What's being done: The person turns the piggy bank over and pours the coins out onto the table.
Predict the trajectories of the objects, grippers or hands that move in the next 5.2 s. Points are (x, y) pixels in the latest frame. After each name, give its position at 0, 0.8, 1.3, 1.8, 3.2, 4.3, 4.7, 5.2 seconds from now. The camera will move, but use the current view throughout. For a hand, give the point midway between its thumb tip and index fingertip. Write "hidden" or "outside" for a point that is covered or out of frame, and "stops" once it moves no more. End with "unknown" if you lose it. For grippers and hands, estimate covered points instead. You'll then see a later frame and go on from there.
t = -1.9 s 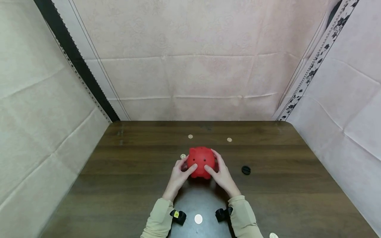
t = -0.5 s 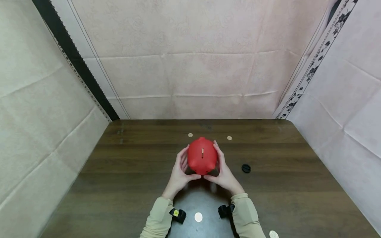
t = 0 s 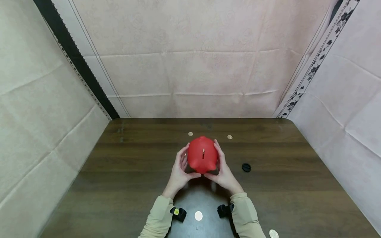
red piggy bank: (202, 155) (204, 155) (208, 155) (208, 161) (206, 152) (202, 155) stops
right hand: (208, 159) (211, 154) (216, 153) (216, 157) (214, 152) (207, 159) stops

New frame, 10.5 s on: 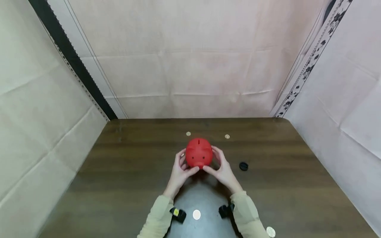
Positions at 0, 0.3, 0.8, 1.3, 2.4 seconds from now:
red piggy bank: (199, 153) (199, 153) (209, 151) (221, 146) hidden
left hand: (191, 157) (192, 157) (201, 154) (211, 149) unknown
right hand: (206, 157) (207, 157) (216, 155) (227, 150) unknown

